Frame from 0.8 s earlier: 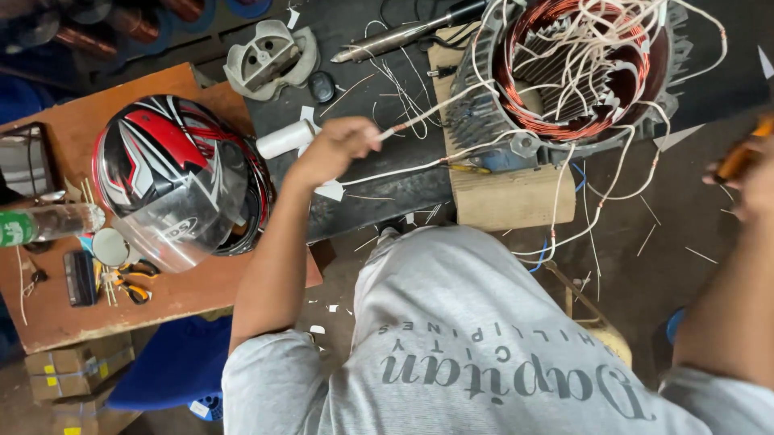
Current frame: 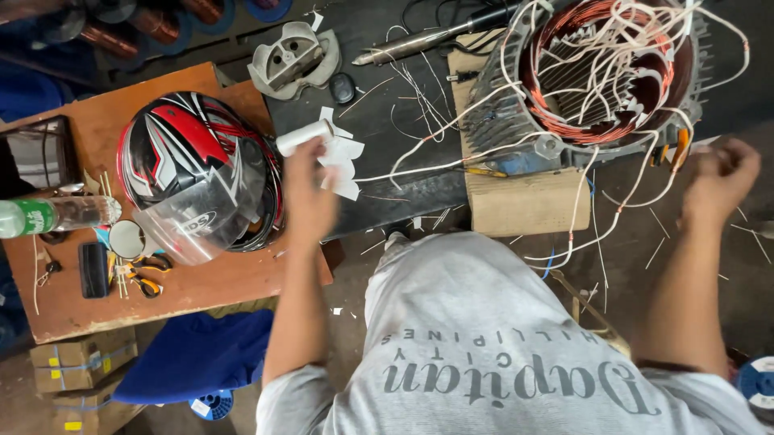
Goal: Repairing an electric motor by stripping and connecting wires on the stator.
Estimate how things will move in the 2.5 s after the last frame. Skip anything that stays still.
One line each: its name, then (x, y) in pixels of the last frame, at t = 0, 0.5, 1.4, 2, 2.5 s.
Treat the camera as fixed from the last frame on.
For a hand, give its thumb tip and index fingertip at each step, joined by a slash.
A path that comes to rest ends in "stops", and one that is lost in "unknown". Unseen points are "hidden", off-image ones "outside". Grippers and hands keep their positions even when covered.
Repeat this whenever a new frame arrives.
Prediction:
white sleeved lead wire: (433, 135) (457, 154) (455, 175) (449, 167) (440, 162)
white sleeved lead wire: (457, 163) (482, 171) (492, 189) (460, 176) (481, 181)
white sleeved lead wire: (576, 211) (545, 209) (542, 197) (495, 188) (541, 185)
pair of white sleeved lead wires: (622, 205) (596, 204) (636, 191) (621, 181) (607, 189)
white sleeved lead wire: (745, 51) (745, 51) (717, 98) (654, 151) (645, 151)
left hand: (348, 171)/(329, 139) (434, 216)/(435, 220) (545, 270)/(545, 246) (479, 242)/(477, 252) (514, 266)/(505, 235)
right hand: (705, 152)/(730, 143) (527, 243)/(528, 220) (717, 88)/(736, 71) (583, 223)/(565, 241) (540, 234)/(535, 252)

